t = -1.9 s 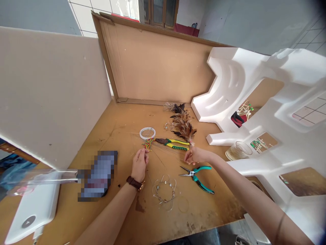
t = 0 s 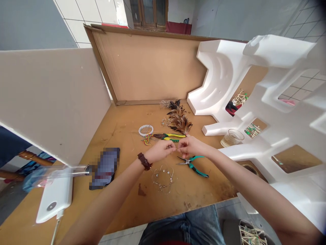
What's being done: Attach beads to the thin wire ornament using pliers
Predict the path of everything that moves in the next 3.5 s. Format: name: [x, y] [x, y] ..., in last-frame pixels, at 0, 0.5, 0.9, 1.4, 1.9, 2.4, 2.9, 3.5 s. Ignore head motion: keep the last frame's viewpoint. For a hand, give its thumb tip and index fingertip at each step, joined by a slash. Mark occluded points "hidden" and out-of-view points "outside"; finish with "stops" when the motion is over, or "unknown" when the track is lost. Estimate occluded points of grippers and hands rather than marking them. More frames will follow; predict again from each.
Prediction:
teal-handled needle-nose pliers: [191, 164] [191, 164] [191, 164] [191, 164] [191, 164] [192, 164] [203, 149] [200, 145]
short thin wire piece: [177, 149] [179, 148] [179, 146] [180, 146] [185, 145] [178, 142] [178, 144] [178, 146]
left hand: [175, 150]/[174, 153] [178, 148]/[175, 150] [176, 146]/[174, 149] [177, 145]/[175, 147] [185, 143]/[182, 144] [178, 138]/[175, 140] stops
right hand: [179, 151]/[180, 153] [180, 152]/[183, 152] [181, 149]/[182, 151] [183, 150]/[183, 152] [184, 145]/[186, 149] [198, 173]/[194, 162] [206, 150]/[204, 142] [204, 143]/[202, 139]

